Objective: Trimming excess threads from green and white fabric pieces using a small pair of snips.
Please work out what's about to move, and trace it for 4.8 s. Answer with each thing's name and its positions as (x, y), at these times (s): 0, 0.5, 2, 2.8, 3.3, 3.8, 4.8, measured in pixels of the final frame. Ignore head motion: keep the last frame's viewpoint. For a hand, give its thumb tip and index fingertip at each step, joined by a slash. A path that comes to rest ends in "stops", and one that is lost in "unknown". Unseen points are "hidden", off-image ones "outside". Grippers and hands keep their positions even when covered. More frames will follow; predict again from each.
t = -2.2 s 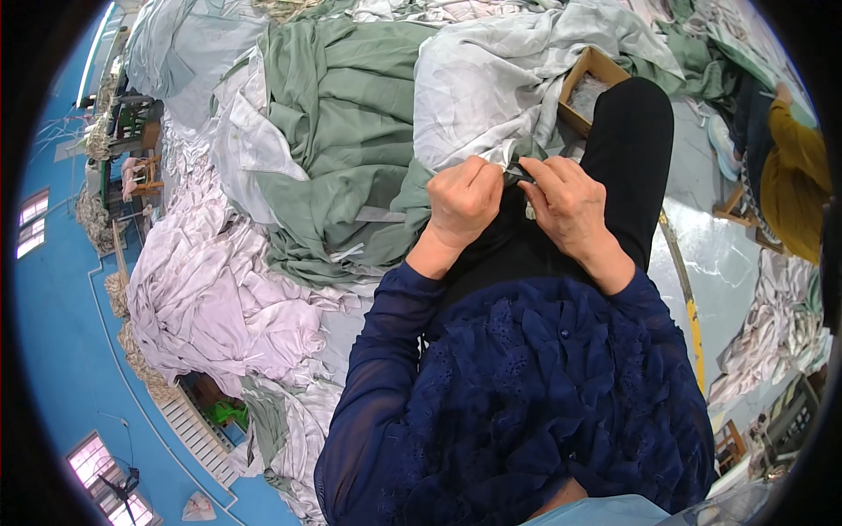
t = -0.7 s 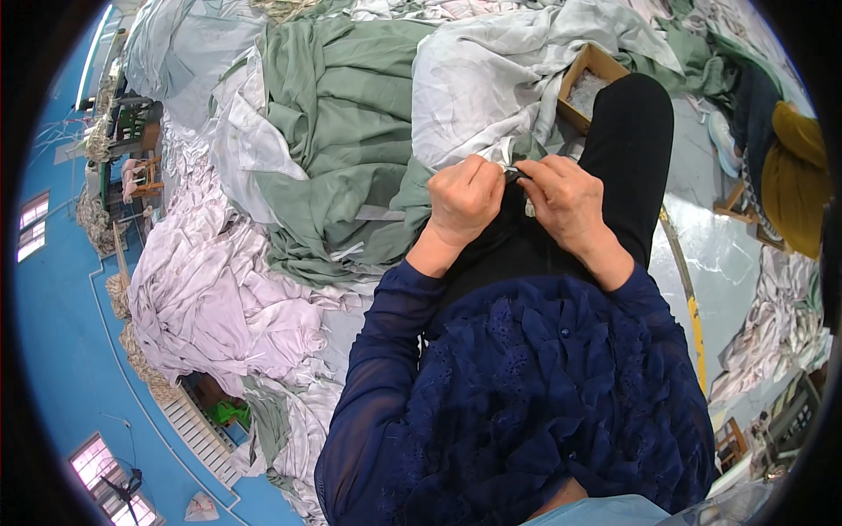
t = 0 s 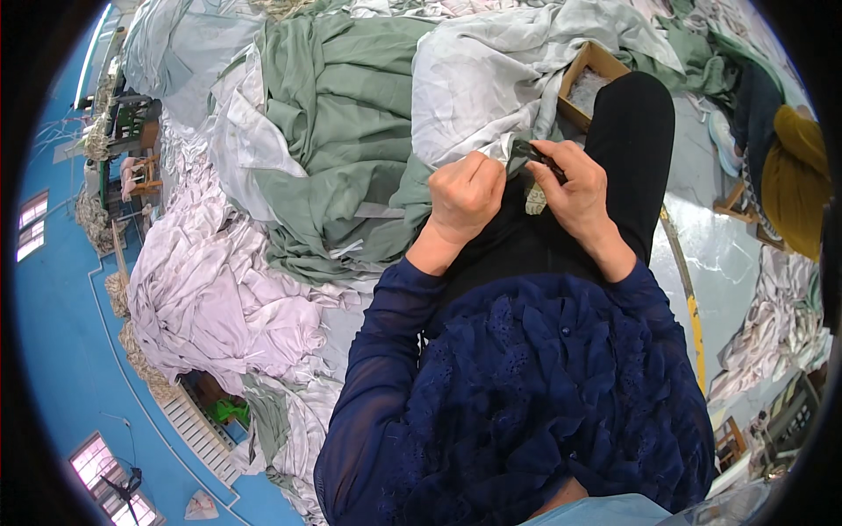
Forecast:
green and white fabric piece: (476, 103) (477, 103) (478, 100) (472, 97) (467, 89) (468, 64) (475, 55)
small black thread snips: (542, 159) (527, 165) (546, 163) (542, 174) (570, 52) (556, 40) (517, 73)
left hand: (494, 167)/(494, 172) (494, 168)/(496, 173) (495, 172)/(494, 180) (467, 182)/(470, 181) (367, 160)/(355, 161) (334, 113)/(331, 109) (479, 98)/(424, 50)
right hand: (536, 165)/(537, 149) (526, 178)/(526, 155) (531, 170)/(522, 132) (538, 166)/(539, 159) (551, 66)/(565, 64) (538, 55)/(552, 54) (495, 81)/(503, 85)

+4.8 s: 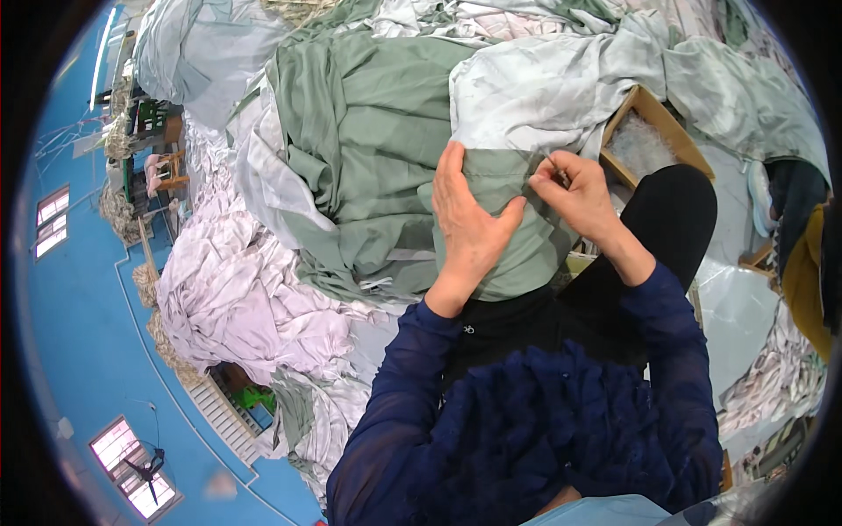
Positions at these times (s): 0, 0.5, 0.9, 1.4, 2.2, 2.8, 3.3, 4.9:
green and white fabric piece: (513, 147) (518, 150) (518, 148) (516, 143) (510, 145) (511, 146) (506, 157) (590, 226)
small black thread snips: (558, 172) (677, 126) (565, 180) (554, 166) (565, 168) (633, 195) (633, 190) (717, 285)
right hand: (533, 181)/(541, 184) (663, 120)/(672, 123) (548, 186)/(551, 171) (536, 175)/(545, 180) (551, 169)/(548, 145) (611, 201)/(615, 207) (611, 194)/(612, 194) (708, 271)/(701, 279)

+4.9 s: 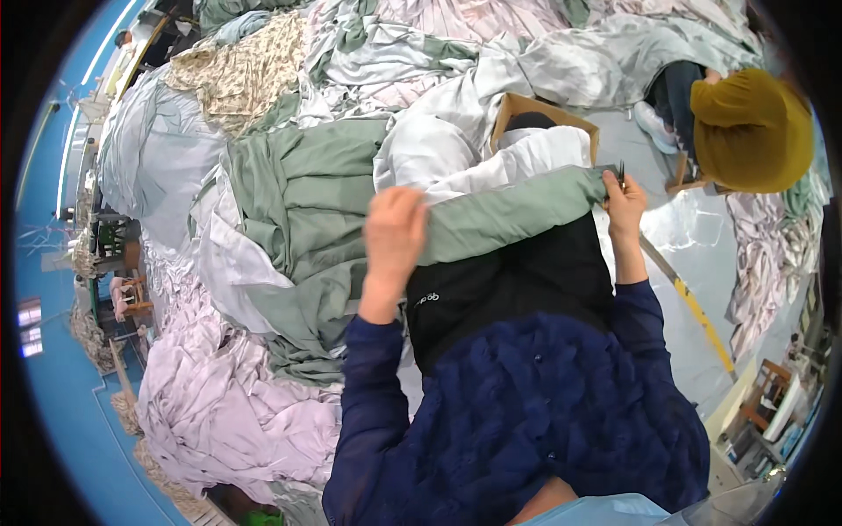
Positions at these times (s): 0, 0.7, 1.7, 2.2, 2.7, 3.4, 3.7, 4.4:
green and white fabric piece: (480, 178) (465, 167) (462, 197) (463, 194) (486, 198) (471, 198) (469, 199) (455, 175)
small black thread snips: (621, 176) (601, 188) (592, 192) (584, 196) (581, 194) (582, 197) (582, 196) (590, 195)
left hand: (422, 207)/(416, 196) (495, 202)/(493, 203) (433, 145)/(432, 149) (534, 3)/(530, 5) (583, 59)/(597, 43) (520, 124)/(505, 123) (561, 63)/(562, 55) (507, 211)/(508, 203)
right hand: (606, 171)/(605, 182) (586, 183)/(584, 191) (578, 190)/(574, 191) (571, 193)/(567, 193) (569, 192)/(565, 193) (569, 194)/(564, 194) (571, 195)/(568, 197) (578, 194)/(573, 194)

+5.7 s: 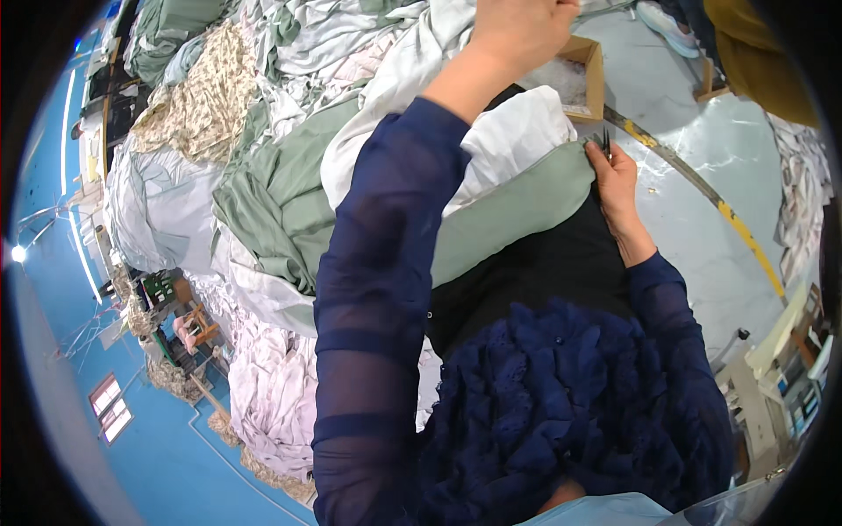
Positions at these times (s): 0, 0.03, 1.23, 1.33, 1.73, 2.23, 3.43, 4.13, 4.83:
green and white fabric piece: (487, 178) (491, 176) (452, 168) (456, 165) (454, 165) (465, 158) (466, 160) (460, 158) (431, 158)
small black thread snips: (606, 147) (604, 147) (644, 155) stops
left hand: (561, 12)/(560, 10) (569, 9)/(570, 7) (560, 166)/(559, 141) (567, 157)/(565, 141) (561, 138)/(554, 144) (592, 149)/(585, 137) (568, 156)/(562, 157) (572, 129)/(570, 140) (572, 133)/(560, 100)
right hand: (588, 146)/(583, 145) (588, 146)/(584, 146) (629, 145)/(623, 149) (627, 148)/(621, 151) (624, 148)/(618, 150) (623, 148)/(617, 152) (618, 148)/(614, 152) (616, 147)/(611, 150) (624, 143)/(618, 145)

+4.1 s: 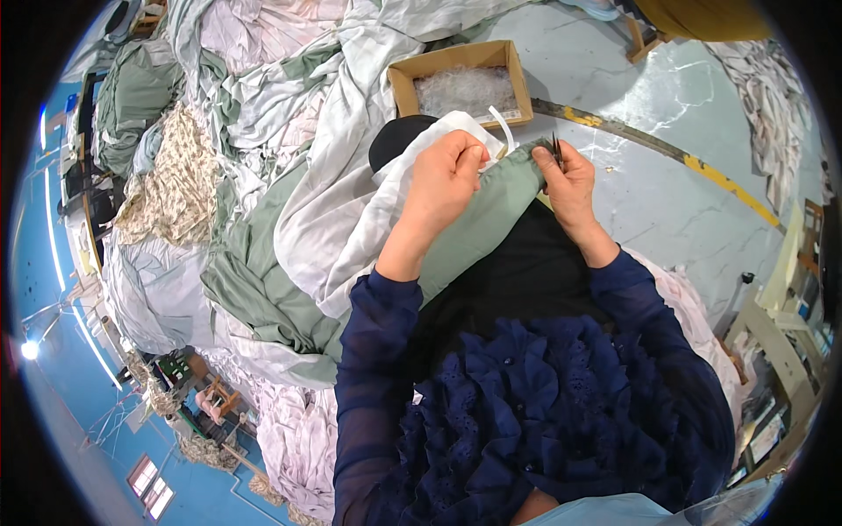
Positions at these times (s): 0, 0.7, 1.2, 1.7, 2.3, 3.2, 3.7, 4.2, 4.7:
green and white fabric piece: (385, 210) (363, 216) (395, 234) (382, 240) (376, 248) (372, 250) (370, 268) (377, 258) (385, 247)
small black thread snips: (556, 153) (563, 149) (613, 117) (592, 131) (411, 285) (435, 254) (545, 152) (650, 73) (414, 293)
left hand: (476, 152)/(479, 163) (469, 161)/(451, 132) (352, 297)/(349, 289) (403, 290)/(391, 278) (398, 291)/(401, 291) (402, 292)/(403, 291) (355, 341)/(350, 343) (328, 359)/(327, 362) (335, 327)/(338, 330)
right hand: (535, 151)/(532, 155) (543, 144)/(539, 147) (594, 110)/(595, 118) (572, 126)/(581, 108) (414, 286)/(404, 283) (423, 256)/(400, 241) (521, 169)/(525, 174) (629, 80)/(628, 78) (409, 304)/(400, 291)

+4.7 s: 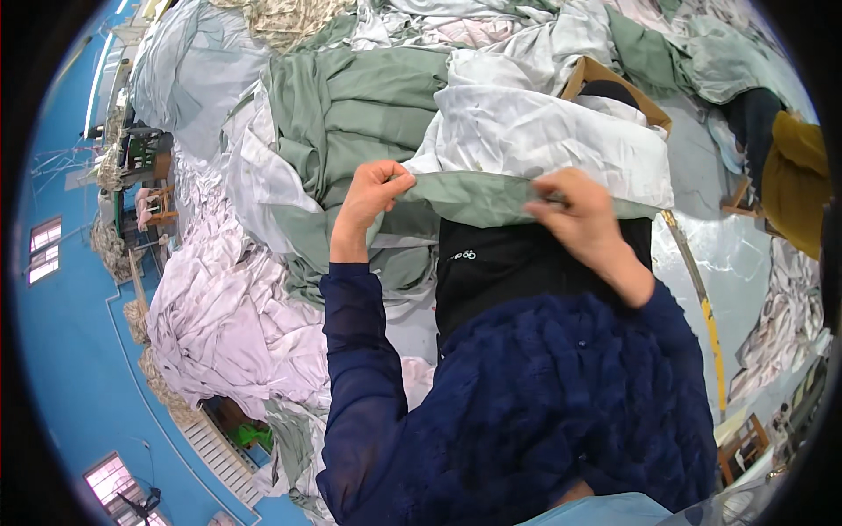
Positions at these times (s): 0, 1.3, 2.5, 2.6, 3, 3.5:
green and white fabric piece: (533, 151) (539, 143) (567, 132) (565, 131) (560, 136) (560, 141)
small black thread snips: (553, 200) (609, 136) hidden hidden hidden hidden
left hand: (412, 178)/(409, 184) (420, 162)/(420, 167) (492, 156)/(480, 138) (485, 144)/(476, 135) (434, 150)/(436, 154) (444, 180)/(454, 174)
right hand: (536, 206)/(542, 188) (600, 125)/(584, 115) (731, 181)/(730, 177) (733, 179)/(731, 177) (736, 186)/(732, 182) (736, 174)/(732, 186)

